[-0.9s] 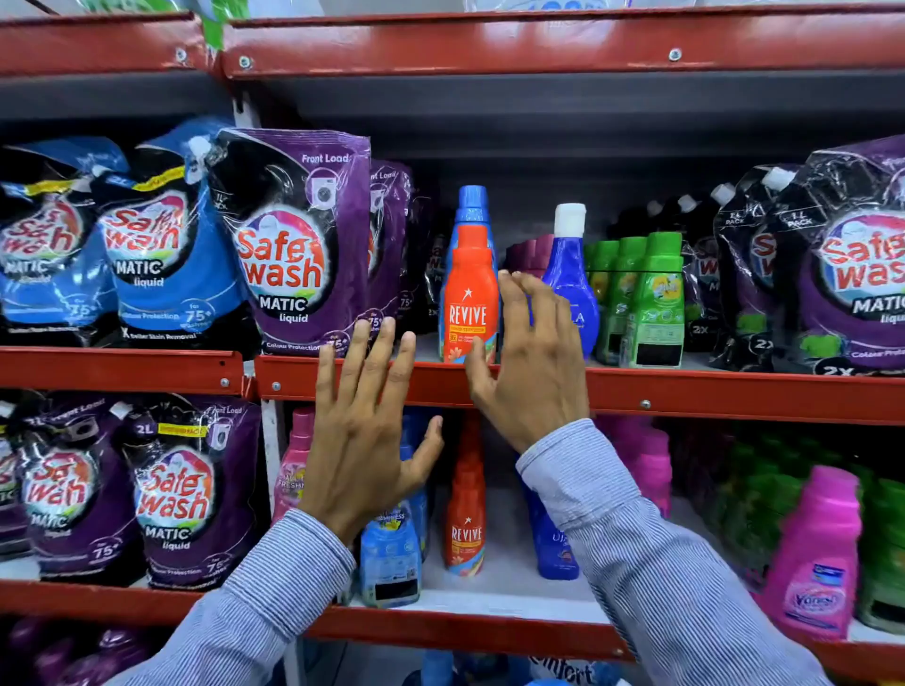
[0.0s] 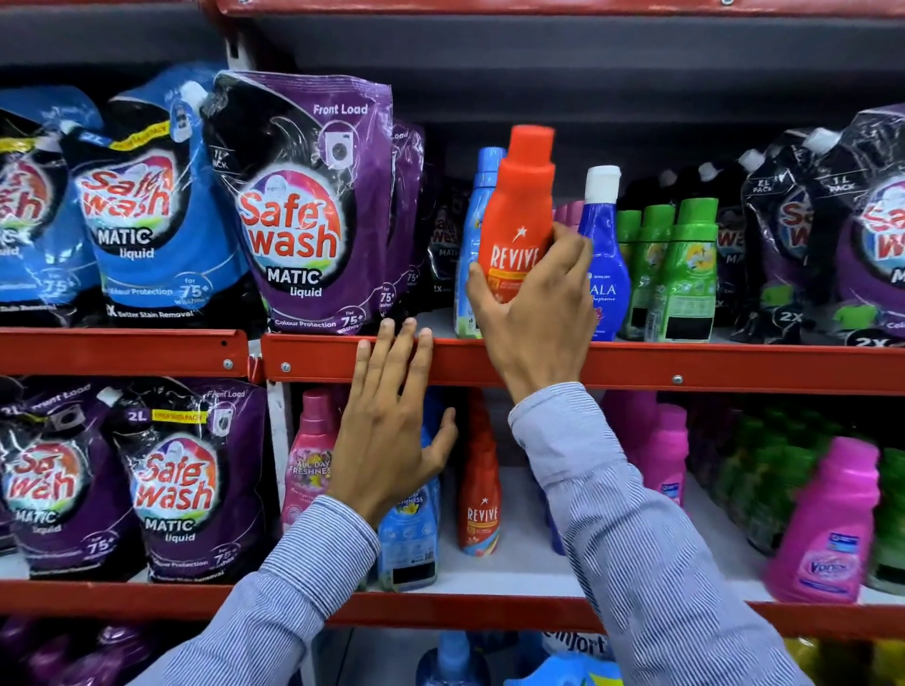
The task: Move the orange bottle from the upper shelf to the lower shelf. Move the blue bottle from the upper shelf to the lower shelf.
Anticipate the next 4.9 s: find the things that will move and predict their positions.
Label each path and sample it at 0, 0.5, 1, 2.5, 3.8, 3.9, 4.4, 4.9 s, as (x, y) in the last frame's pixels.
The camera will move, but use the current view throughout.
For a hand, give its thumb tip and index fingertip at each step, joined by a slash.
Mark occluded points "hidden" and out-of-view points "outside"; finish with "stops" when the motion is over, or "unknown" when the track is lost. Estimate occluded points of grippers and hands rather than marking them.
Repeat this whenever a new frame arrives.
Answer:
orange Revive bottle: (518, 226) (518, 462) (484, 518) (486, 532) stops
blue Ujala bottle with white cap: (604, 263) (604, 263) (604, 263) (591, 259) (611, 509) (598, 518) (590, 524) (589, 526)
left hand: (447, 404)/(419, 331) (441, 404)/(417, 330) (433, 405)/(416, 331) (536, 411)/(533, 328) (537, 402)/(531, 330) (535, 402)/(531, 330) (530, 406)/(530, 332) (656, 626)/(647, 541)
right hand: (478, 261)/(548, 234) (484, 500)/(543, 454) (459, 544)/(507, 522) (555, 308)/(632, 274) (585, 553)/(640, 510) (574, 563)/(627, 522) (561, 567)/(614, 530) (764, 581)/(804, 570)

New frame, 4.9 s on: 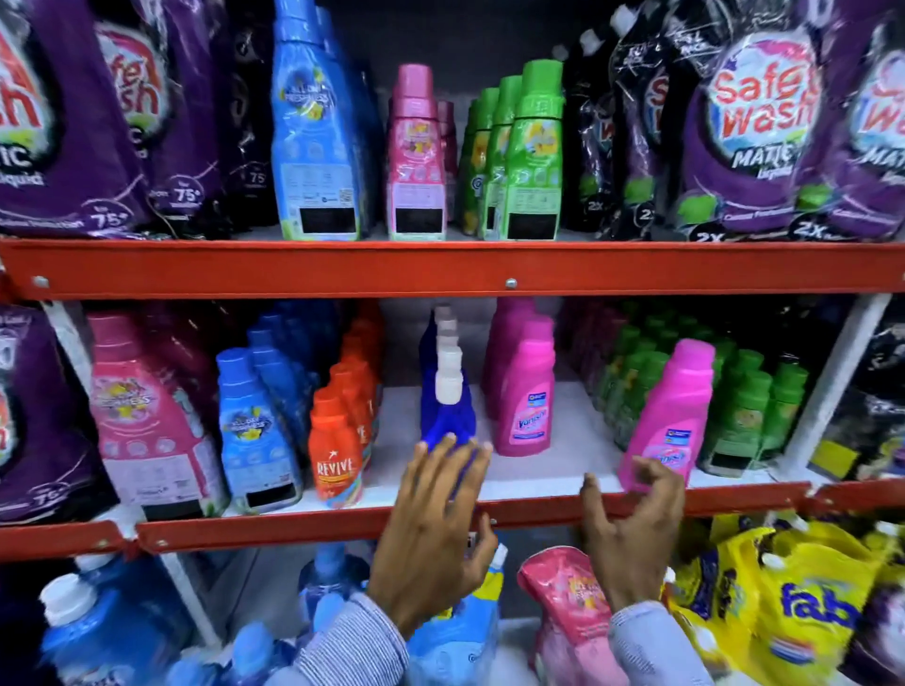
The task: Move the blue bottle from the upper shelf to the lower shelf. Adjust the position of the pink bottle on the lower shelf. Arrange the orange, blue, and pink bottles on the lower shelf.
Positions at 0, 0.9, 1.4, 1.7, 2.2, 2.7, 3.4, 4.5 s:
pink Vanish bottle: (672, 419) (638, 409) (546, 416) stops
left hand: (482, 524)/(482, 448) (498, 598)/(495, 515) (495, 592)/(496, 514) (494, 590)/(497, 513) (349, 532)/(337, 494) (321, 508)/(296, 468) (331, 505)/(323, 462) (430, 499)/(406, 457)
right hand: (593, 476)/(631, 463) (589, 450)/(653, 432) (511, 461)/(568, 435) (511, 465)/(574, 434) (403, 508)/(401, 482) (367, 491)/(373, 450) (374, 493)/(366, 452) (482, 493)/(492, 455)

